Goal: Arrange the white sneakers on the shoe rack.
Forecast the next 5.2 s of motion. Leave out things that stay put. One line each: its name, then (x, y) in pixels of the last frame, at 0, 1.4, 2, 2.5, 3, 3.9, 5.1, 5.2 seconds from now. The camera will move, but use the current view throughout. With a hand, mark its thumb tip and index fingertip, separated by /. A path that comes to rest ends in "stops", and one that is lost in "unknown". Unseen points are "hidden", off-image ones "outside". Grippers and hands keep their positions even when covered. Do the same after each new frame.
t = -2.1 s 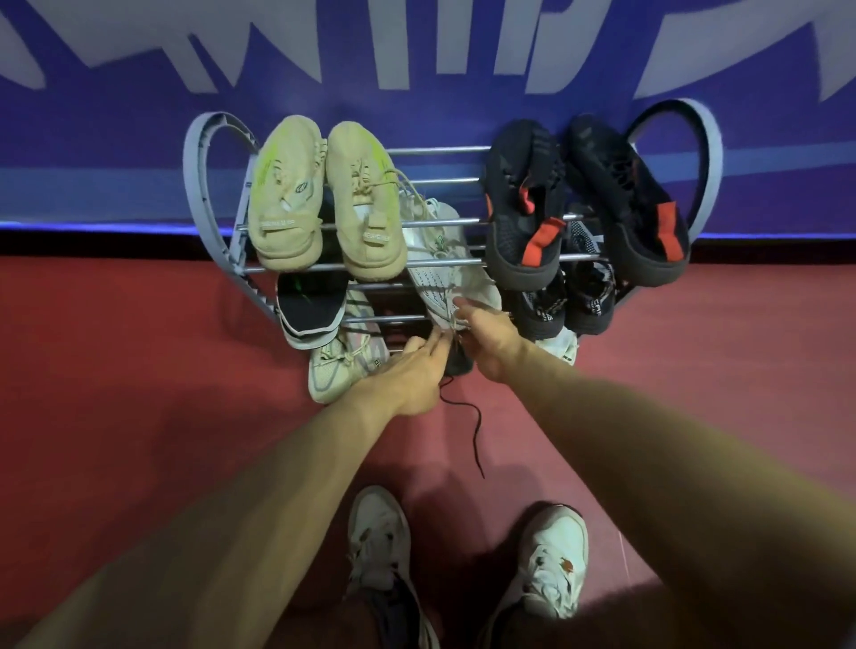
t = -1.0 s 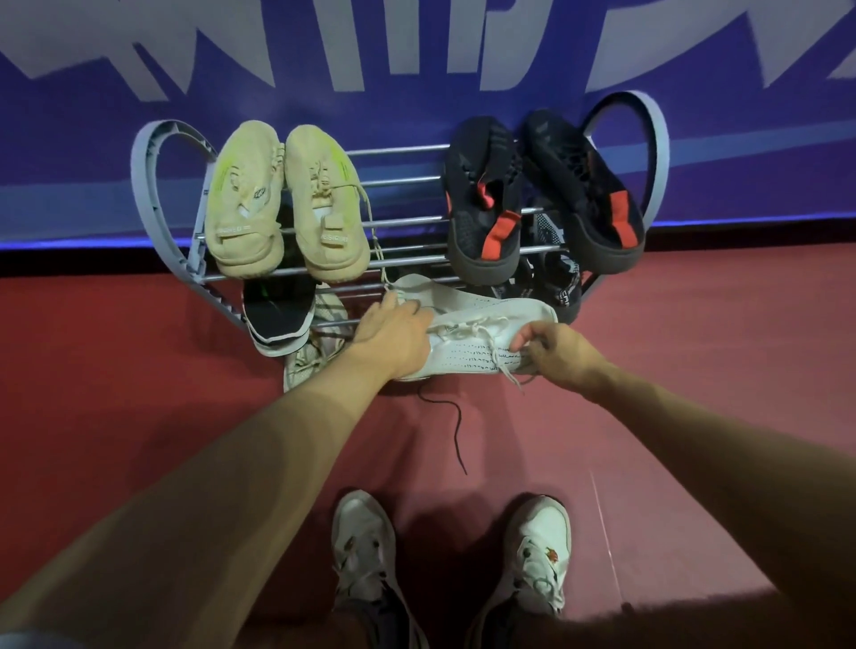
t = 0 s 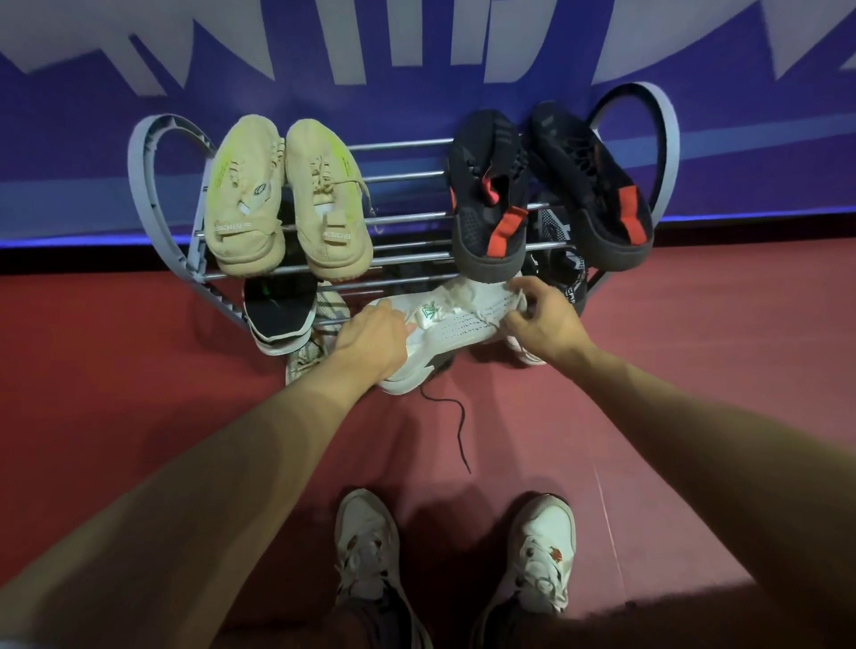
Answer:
white sneaker with green accents: (444, 325) (408, 302) (431, 297) (448, 304) (450, 307) (446, 295) (446, 261) (443, 261)
white sneaker with green accents: (412, 301) (412, 301) (348, 341) (288, 450) (329, 445) (381, 373) (396, 270) (392, 275)
left hand: (406, 322)/(389, 324) (352, 326)/(346, 336) (357, 356)/(346, 337) (337, 404)/(317, 402) (372, 436)/(345, 410) (382, 428)/(373, 379) (345, 360)/(380, 299) (323, 362)/(352, 311)
right hand: (512, 320)/(507, 292) (403, 383)/(417, 330) (427, 368)/(443, 317) (471, 347)/(464, 332) (475, 359)/(464, 342) (451, 368)/(460, 355) (450, 333)/(449, 308) (442, 344)/(437, 316)

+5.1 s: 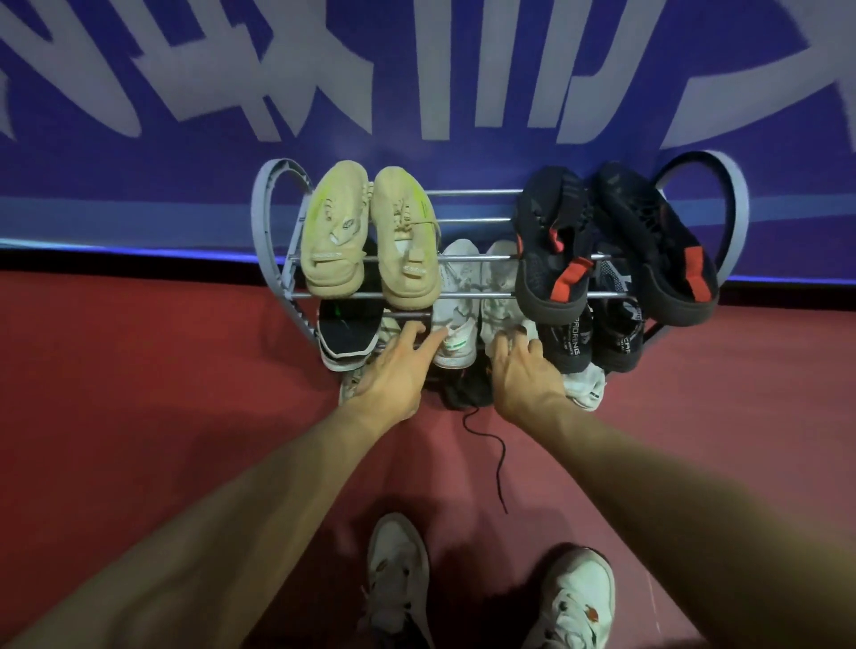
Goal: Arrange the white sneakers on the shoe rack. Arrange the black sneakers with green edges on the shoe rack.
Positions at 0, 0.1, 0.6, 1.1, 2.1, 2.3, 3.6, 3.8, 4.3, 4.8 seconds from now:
black sneaker with green stripes: (350, 324) (350, 324) (348, 320) (355, 323) (353, 387) (387, 409) (439, 435) (431, 427) (408, 413) (399, 379)
left hand: (403, 384)/(442, 330) (384, 383)/(415, 339) (374, 375)/(362, 321) (352, 356)/(357, 322) (325, 459)/(338, 410) (336, 488)/(362, 437) (362, 523)/(355, 452) (359, 504)/(357, 437) (356, 495)/(340, 419) (354, 433)/(337, 415)
right hand: (504, 369)/(505, 345) (496, 379)/(493, 352) (401, 384)/(409, 362) (432, 392)/(435, 378) (377, 358)/(374, 372) (393, 421)/(403, 417) (451, 403)/(413, 396) (441, 397)/(417, 384) (367, 476)/(383, 443) (381, 461)/(387, 403)

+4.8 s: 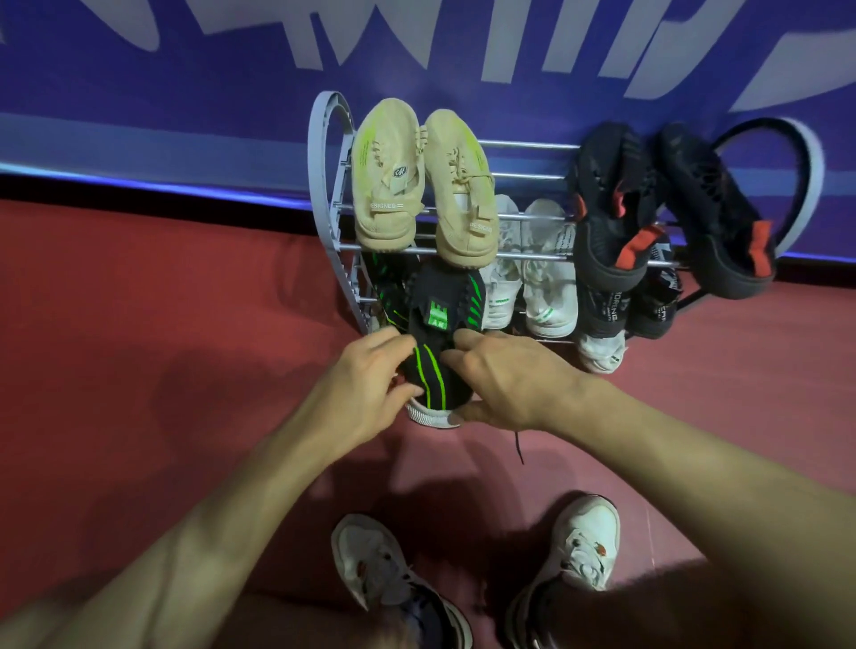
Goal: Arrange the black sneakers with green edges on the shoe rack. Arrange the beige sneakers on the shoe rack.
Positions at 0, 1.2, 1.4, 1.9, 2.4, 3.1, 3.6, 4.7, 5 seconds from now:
black sneaker with green stripes: (443, 337) (454, 322) (458, 316) (458, 302) (441, 290) (436, 307) stops
black sneaker with green stripes: (391, 288) (391, 288) (391, 288) (405, 307) (380, 293) (385, 300) stops
beige sneaker with pastel panels: hidden (384, 352) (384, 352) (384, 352) (384, 352) (384, 352) (386, 342) (348, 390) (337, 397)
left hand: (420, 390)/(405, 372) (332, 380)/(355, 383) (303, 379)/(328, 379) (430, 365)/(410, 295) (374, 332)/(359, 293) (384, 363)/(373, 337) (405, 378)/(382, 343) (344, 409)/(337, 377) (389, 391)/(364, 382)
right hand: (448, 417)/(448, 361) (452, 409)/(470, 371) (464, 398)/(466, 349) (458, 364)/(468, 330) (427, 317)/(445, 300) (444, 393)/(437, 365) (416, 376)/(434, 349) (433, 383)/(437, 362) (446, 383)/(437, 362)

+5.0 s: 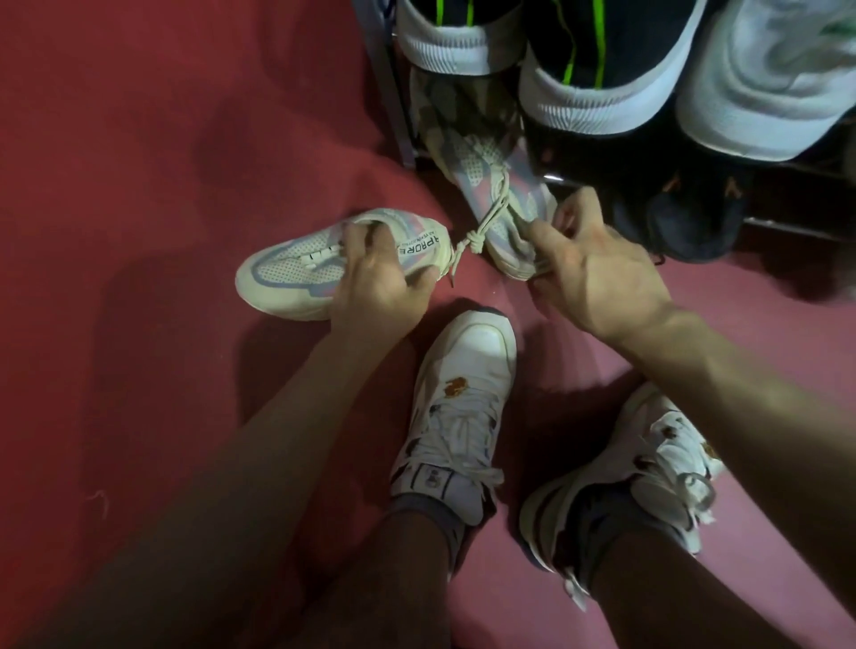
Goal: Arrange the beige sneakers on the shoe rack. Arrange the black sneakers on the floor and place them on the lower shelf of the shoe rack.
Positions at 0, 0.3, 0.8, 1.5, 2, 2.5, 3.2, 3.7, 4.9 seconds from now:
beige sneaker with pastel panels: (341, 265) (363, 278) (450, 273) (465, 161) (454, 164) stops
beige sneaker with pastel panels: (492, 181) (515, 192) (566, 223) (547, 184) (549, 177) stops
black sneaker with orange marks: (698, 211) (698, 211) (698, 211) (698, 211) (698, 211) (693, 197) (751, 308) (722, 326) (683, 304)
black sneaker with orange marks: (631, 207) (631, 207) (631, 207) hidden hidden (641, 195) (701, 355) (638, 398) (661, 376)
left hand: (434, 272)/(391, 247) (459, 285)/(408, 316) (459, 395)/(429, 384) (464, 229)/(466, 184) (458, 276)/(468, 205) (571, 274)/(600, 219) (601, 305)/(677, 203) (594, 363)/(624, 339) (613, 370)/(623, 364)
right hand: (542, 276)/(534, 231) (523, 278)/(551, 260) (536, 320)/(579, 313) (516, 235)/(544, 221) (595, 273)/(619, 209) (610, 225)/(753, 167) (747, 451)/(790, 332) (696, 478)/(733, 399) (760, 328)/(765, 300)

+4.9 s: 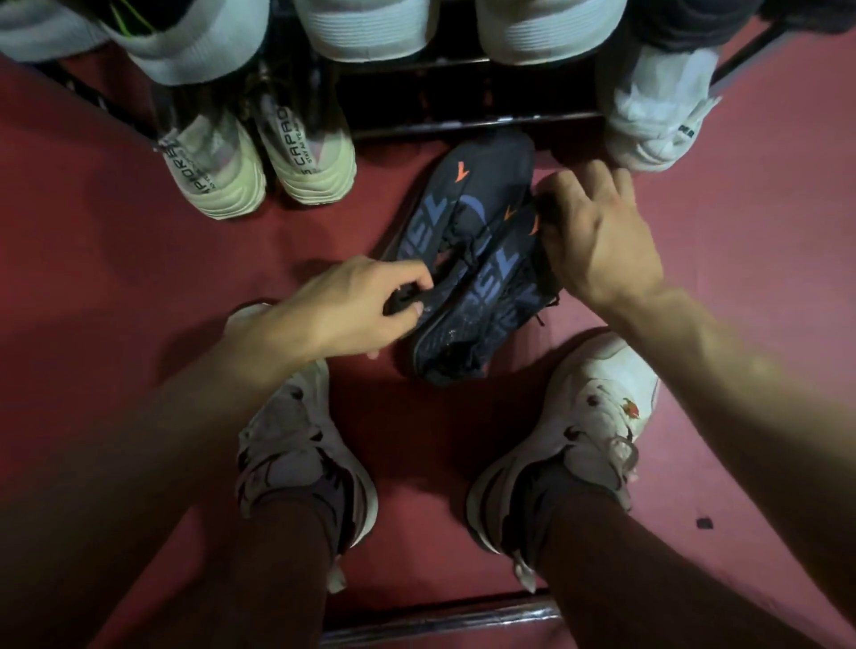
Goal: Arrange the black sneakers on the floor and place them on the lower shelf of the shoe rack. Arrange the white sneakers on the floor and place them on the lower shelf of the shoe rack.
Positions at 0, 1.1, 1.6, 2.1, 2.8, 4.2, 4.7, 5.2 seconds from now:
black sneaker with orange marks: (452, 221) (432, 255) (437, 258) (434, 256) (411, 150) (396, 141) stops
black sneaker with orange marks: (490, 294) (509, 281) (520, 274) (519, 267) (520, 145) (482, 135) stops
plain white lace-up sneaker: (658, 104) (658, 104) (658, 104) (658, 104) (658, 104) (647, 86) (600, 167) (584, 169)
left hand: (424, 304)/(433, 296) (398, 374)/(420, 331) (428, 383)/(434, 351) (428, 377)/(431, 359) (429, 251)/(434, 231) (502, 238)/(526, 233) (524, 283)/(526, 278) (543, 272)/(486, 255)
right hand: (550, 219)/(550, 192) (472, 389)/(490, 316) (469, 402)/(519, 319) (488, 389)/(493, 365) (486, 228)/(491, 210) (636, 171)/(660, 78) (568, 279)/(586, 236) (560, 297)/(625, 193)

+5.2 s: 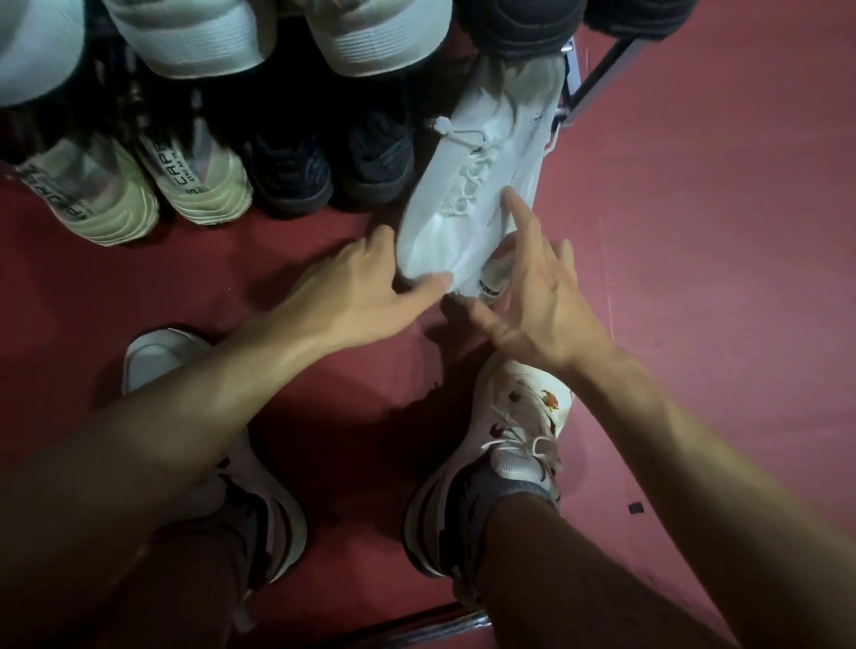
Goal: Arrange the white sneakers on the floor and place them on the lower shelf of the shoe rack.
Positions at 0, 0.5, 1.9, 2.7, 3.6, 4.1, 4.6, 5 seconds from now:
plain white lace-up sneaker: (475, 174) (380, 259) (312, 314) (314, 323) (458, 309) (528, 170) (481, 144) (436, 132)
plain white lace-up sneaker: (515, 234) (515, 234) (478, 196) (477, 230) (558, 218) (581, 180) (561, 167) (529, 152)
left hand: (442, 277)/(390, 263) (273, 249)/(277, 265) (382, 395)/(379, 358) (387, 382)/(360, 391) (489, 479)/(437, 435) (531, 329)/(523, 264) (499, 247)/(477, 205) (462, 236)/(435, 204)
right hand: (464, 299)/(515, 195) (481, 289)/(505, 190) (443, 317)/(467, 267) (443, 349)/(476, 355) (523, 348)/(552, 344) (551, 316)/(582, 309) (540, 274)/(588, 266) (534, 248)/(569, 243)

